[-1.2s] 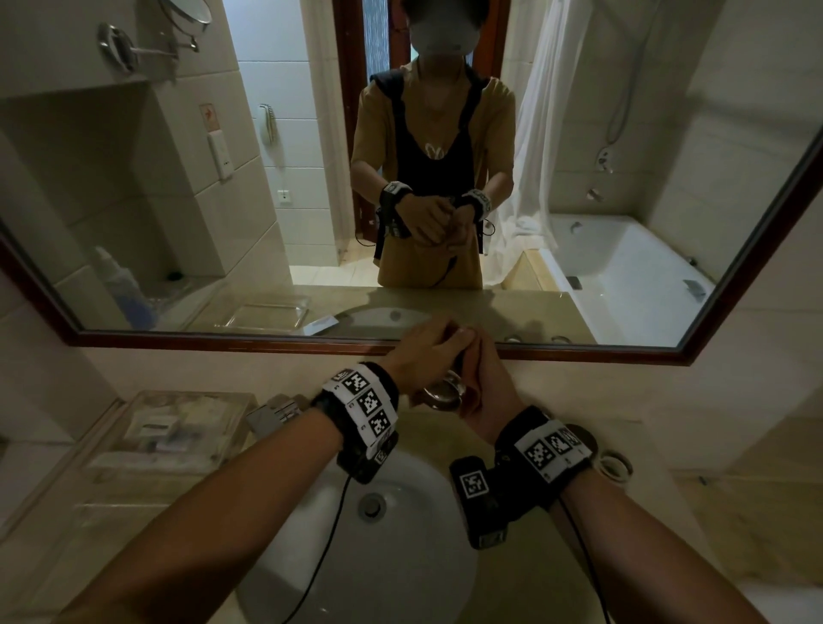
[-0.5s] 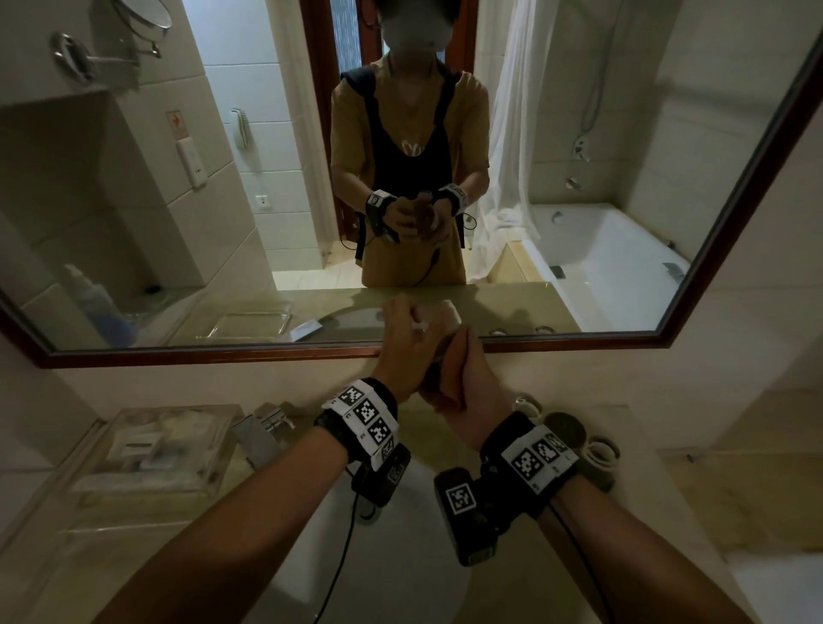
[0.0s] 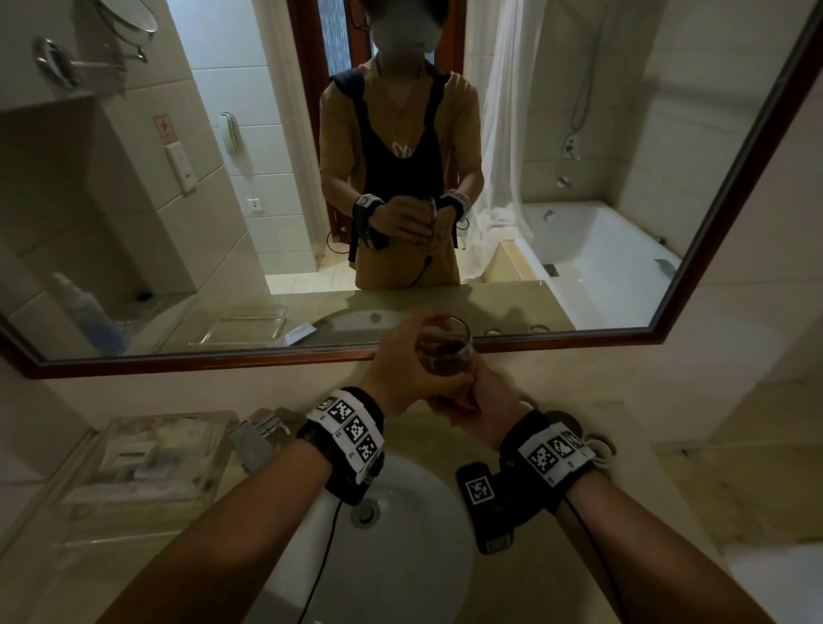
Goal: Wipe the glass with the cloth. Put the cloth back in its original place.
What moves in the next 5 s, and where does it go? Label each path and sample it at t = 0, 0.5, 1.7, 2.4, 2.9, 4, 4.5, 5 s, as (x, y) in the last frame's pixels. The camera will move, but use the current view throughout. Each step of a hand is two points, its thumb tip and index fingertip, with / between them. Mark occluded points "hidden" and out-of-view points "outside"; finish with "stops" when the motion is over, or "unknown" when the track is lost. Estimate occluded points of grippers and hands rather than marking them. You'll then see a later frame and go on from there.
clear drinking glass: (446, 352) (480, 374) (600, 394) (584, 416) (579, 422) (620, 400) hidden hidden
orange cloth: (453, 392) (485, 425) (676, 393) (674, 399) (664, 402) (597, 362) (489, 345) (436, 335)
left hand: (468, 379)/(449, 317) (500, 404)/(485, 348) (606, 411)/(616, 367) (583, 416)/(592, 403) (578, 422)/(584, 412) (570, 340)/(574, 331) (462, 308)/(478, 296) (401, 321)/(405, 310)
right hand: (461, 339)/(428, 358) (498, 379)/(488, 405) (692, 365)/(682, 376) (688, 376)/(681, 387) (675, 376)/(670, 388) (601, 311)/(585, 348) (505, 296)/(495, 324) (430, 300)/(431, 299)

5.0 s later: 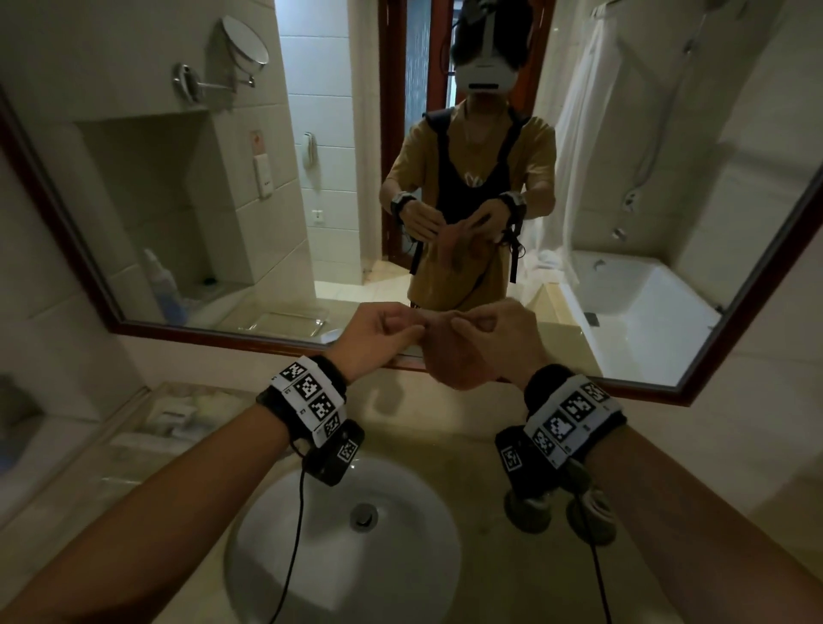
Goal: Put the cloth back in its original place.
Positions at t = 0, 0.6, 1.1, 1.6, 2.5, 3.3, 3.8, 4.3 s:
orange cloth: (453, 350) (435, 393) (450, 380) (461, 377) (451, 338) (434, 351) (439, 378) (418, 405)
left hand: (423, 331)/(428, 322) (431, 339)/(426, 337) (431, 337)/(425, 338) (457, 345)/(472, 344) (446, 335)/(458, 316) (426, 309)/(422, 295) (419, 347)/(413, 332) (394, 382)/(389, 377)
right hand: (452, 318)/(454, 317) (448, 323)/(441, 329) (474, 319)/(492, 353) (456, 320)/(455, 343) (478, 311)/(474, 324) (457, 348)/(460, 339) (466, 352)/(461, 339) (438, 387)/(448, 398)

